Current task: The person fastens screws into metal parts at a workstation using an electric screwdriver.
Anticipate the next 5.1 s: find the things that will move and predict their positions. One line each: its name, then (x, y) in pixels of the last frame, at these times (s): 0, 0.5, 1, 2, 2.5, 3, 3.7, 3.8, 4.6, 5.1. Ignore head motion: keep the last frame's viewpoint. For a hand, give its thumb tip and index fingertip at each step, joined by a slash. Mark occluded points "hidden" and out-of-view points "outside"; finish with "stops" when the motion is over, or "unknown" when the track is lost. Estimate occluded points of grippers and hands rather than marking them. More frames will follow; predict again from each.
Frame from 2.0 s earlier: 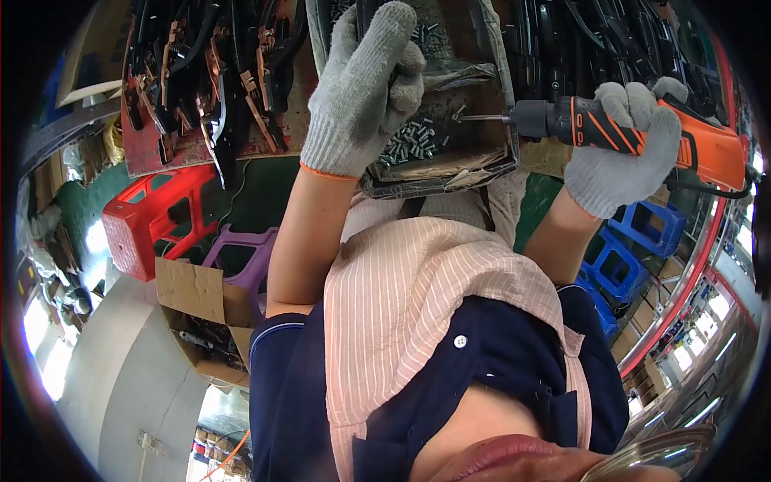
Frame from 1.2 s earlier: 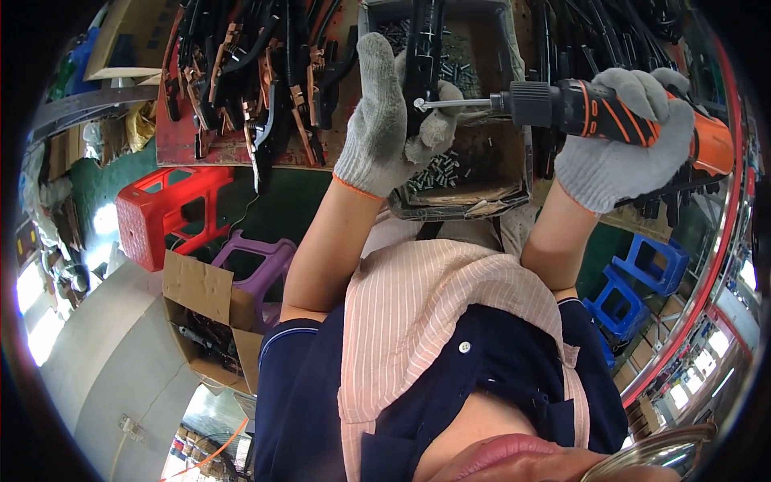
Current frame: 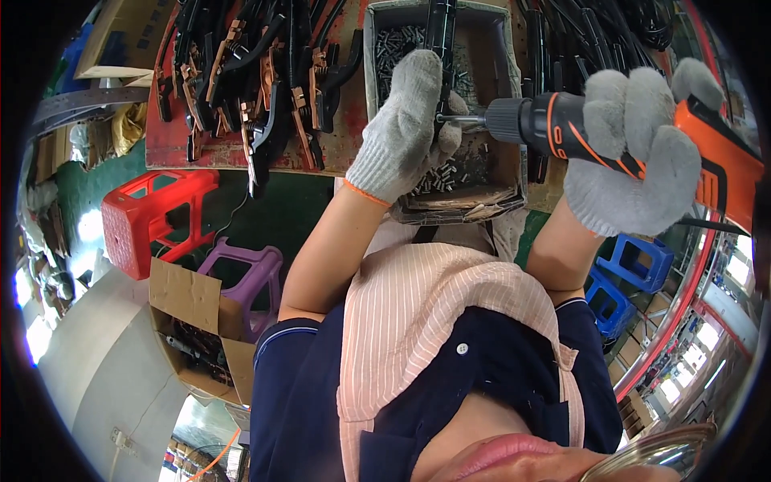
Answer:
orange and black electric screwdriver: (626, 139) (617, 116) (605, 104) (623, 103) (630, 125) (637, 111) (664, 263) (660, 280) (484, 73) (490, 93)
black-handled welding clamp with cable: (441, 54) (436, 60) (394, 47) (428, 46) (431, 47) (444, 55) (543, 97) (575, 112) hidden hidden
black-handled welding clamp with cable: hidden hidden hidden hidden hidden hidden hidden hidden (260, 25) outside
left hand: (417, 56)/(442, 81) (385, 51)/(445, 96) (423, 88)/(421, 78) (459, 110)/(425, 79) (468, 109)/(421, 73) (474, 114)/(430, 77) (551, 185)/(510, 108) (583, 195)/(553, 114) (273, 54)/(251, 48) (522, 87)/(506, 62)
right hand: (672, 149)/(705, 105) (623, 77)/(642, 14) (648, 101)/(625, 43) (679, 88)/(679, 78) (684, 122)/(686, 74) (674, 85)/(684, 31) (708, 289)/(721, 277) (700, 310)/(709, 299) (475, 40)/outside outside

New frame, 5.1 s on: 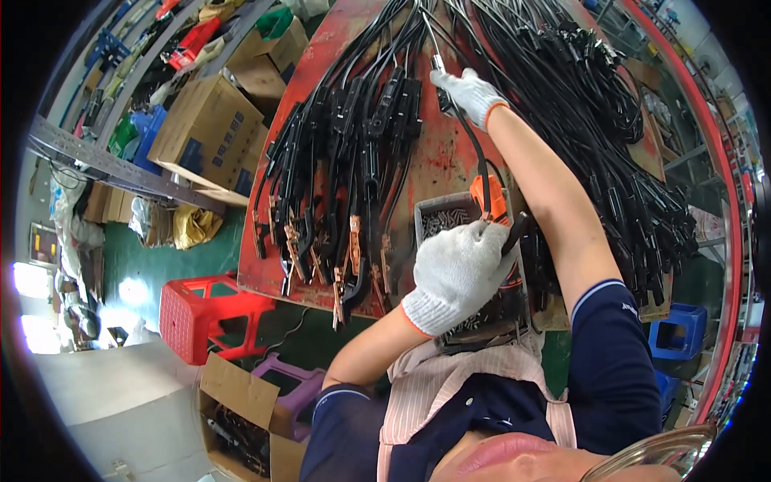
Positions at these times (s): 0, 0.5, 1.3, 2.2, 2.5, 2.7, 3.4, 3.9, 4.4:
orange and black electric screwdriver: (493, 214) (493, 214) (493, 214) (510, 263) (553, 271) (563, 284) (580, 278) (582, 268) (577, 261)
black-handled welding clamp with cable: (479, 169) (450, 167) (462, 192) (464, 236) (457, 256) (454, 241) stops
left hand: (511, 253)/(500, 239) (452, 228)/(426, 181) (440, 179)/(423, 147) (480, 252)/(478, 259) (447, 229)/(469, 258) (478, 240)/(473, 252) (472, 235)/(471, 244) (428, 233)/(470, 260) (427, 231)/(474, 261)
right hand: (437, 79)/(468, 80) (403, 95)/(403, 110) (465, 93)/(454, 110) (492, 216)/(515, 177) (608, 226)/(593, 181) (597, 259)/(607, 222) (623, 258)/(605, 227) (629, 245)/(639, 229) (627, 242)/(632, 224)

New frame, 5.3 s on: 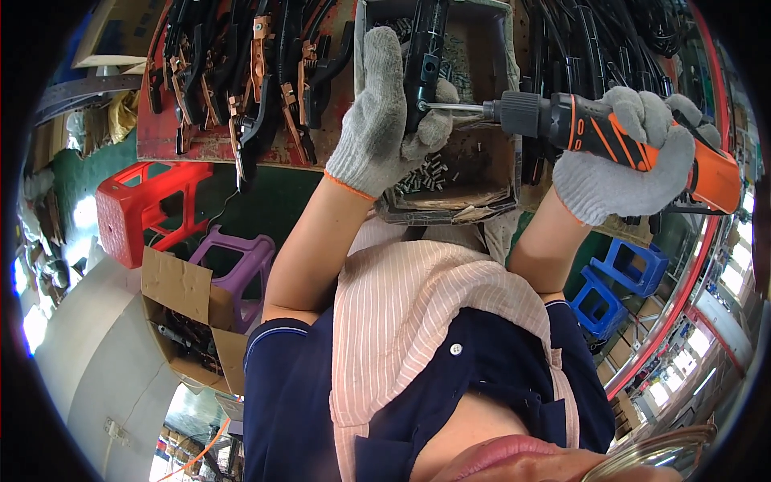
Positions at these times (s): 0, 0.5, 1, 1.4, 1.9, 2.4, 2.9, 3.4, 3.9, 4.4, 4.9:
orange and black electric screwdriver: (620, 139) (622, 144) (638, 152) (605, 95) (637, 128) (613, 104) (613, 103) (623, 114) (639, 102) (636, 74) (680, 243)
black-handled welding clamp with cable: (425, 58) (437, 55) (416, 29) (377, 28) (417, 39) (426, 34) (427, 34) (427, 38) (440, 42) (445, 40) (439, 27)
left hand: (374, 33)/(442, 88) (401, 47)/(448, 94) (393, 41)/(426, 86) (361, 65)/(403, 36) (444, 98)/(436, 73) (460, 104)/(446, 83) (462, 101)/(446, 80) (460, 103)/(432, 72) (470, 105)/(421, 70) (476, 103)/(437, 70) (475, 87)/(459, 76)
right hand: (684, 142)/(690, 116) (637, 131)/(655, 79) (657, 107)/(644, 97) (606, 70)/(617, 61) (657, 104)/(665, 95) (667, 93)/(663, 85) (661, 88)/(660, 84) (669, 106)/(672, 93) (686, 105)/(700, 61) unknown

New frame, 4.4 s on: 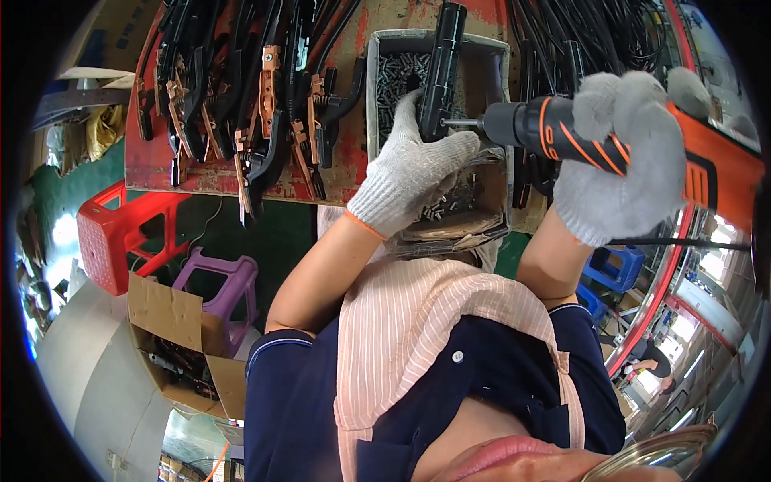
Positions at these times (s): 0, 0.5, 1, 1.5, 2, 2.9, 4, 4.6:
orange and black electric screwdriver: (629, 145) (642, 249) (639, 288) (496, 82) (450, 94) (462, 99) (464, 103) (467, 96)
black-handled welding clamp with cable: (442, 75) (445, 68) (602, 121) hidden hidden hidden hidden hidden
left hand: (472, 139)/(432, 102) (475, 127)/(458, 115) (621, 181)/(575, 123) outside outside outside outside outside
right hand: (670, 151)/(684, 89) (670, 252)/(697, 261) (669, 307)/(675, 294) (507, 74)/(520, 38) (449, 68)/(467, 35) (459, 75)/(476, 42) (467, 82)/(483, 50) (472, 71)/(478, 46)

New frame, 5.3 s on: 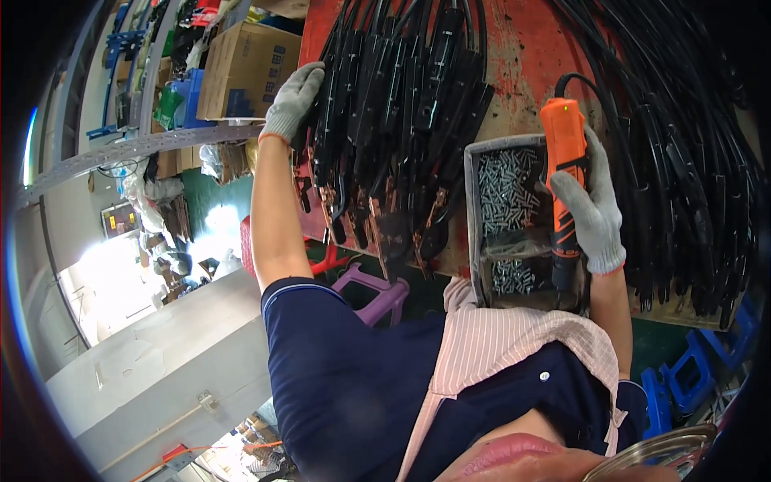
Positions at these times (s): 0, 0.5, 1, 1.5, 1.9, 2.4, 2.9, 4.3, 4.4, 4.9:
orange and black electric screwdriver: (566, 187) (570, 184) (568, 186) (562, 226) (562, 226) (562, 226) (562, 226) (556, 175) (554, 174) (667, 319)
black-handled welding clamp with cable: (458, 142) (458, 142) (451, 158) (413, 97) (473, 110) (493, 134) (504, 163) (483, 167) (480, 172) (497, 179)
left hand: (323, 71)/(322, 62) (436, 207)/(418, 184) (445, 196)/(430, 187) (380, 192)/(377, 181) (417, 184)/(401, 148) (446, 137)/(421, 99) (464, 167)/(435, 120) (483, 203)/(496, 230) (494, 206)/(497, 235) (512, 219)/(525, 227)
right hand: (558, 178)/(576, 133) (569, 162)/(585, 122) (563, 166)/(582, 118) (473, 53)/(450, 56) (452, 5)/(438, 21) (468, 17)/(472, 43) (484, 50)/(486, 84) (536, 195)/(561, 163) (540, 191)/(559, 170) (711, 351)/(724, 301)

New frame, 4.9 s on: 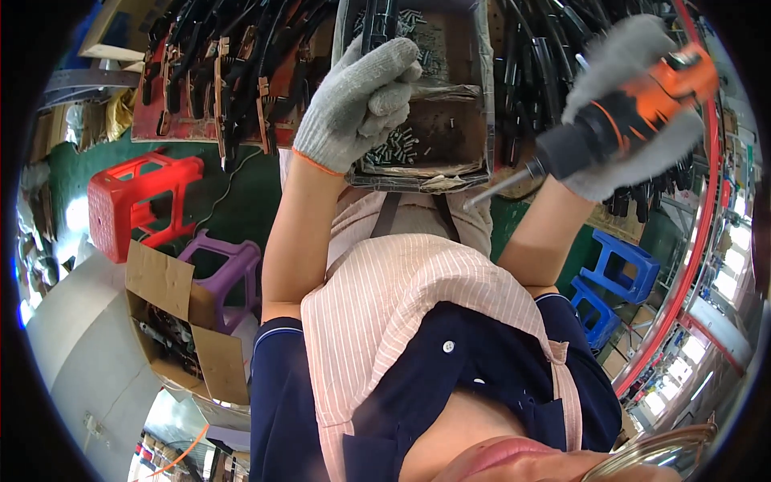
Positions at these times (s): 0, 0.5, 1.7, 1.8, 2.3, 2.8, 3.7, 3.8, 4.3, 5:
orange and black electric screwdriver: (626, 114) (609, 130) (630, 143) (632, 140) (602, 93) (596, 107) (590, 28) (576, 21) (591, 47) (616, 112)
black-handled welding clamp with cable: (378, 27) (395, 41) (395, 43) (393, 50) (404, 44) (414, 35) (364, 9) (362, 12) (367, 17) (422, 40)
left hand: (399, 43)/(414, 59) (422, 64)/(420, 68) (380, 31)/(415, 79) (356, 27)/(418, 80) (347, 34)/(415, 55) (372, 32)/(420, 62) (358, 55)/(384, 38) (366, 62)/(387, 38) (402, 64)/(392, 40) (448, 95)/(395, 55)
right hand: (695, 122)/(681, 65) (619, 119)/(644, 77) (662, 123)/(672, 102) (681, 130)/(689, 107) (630, 81)/(663, 55) (646, 96)/(667, 50) (606, 16)/outside (628, 28)/outside (629, 49)/(620, 13) (657, 106)/(655, 59)

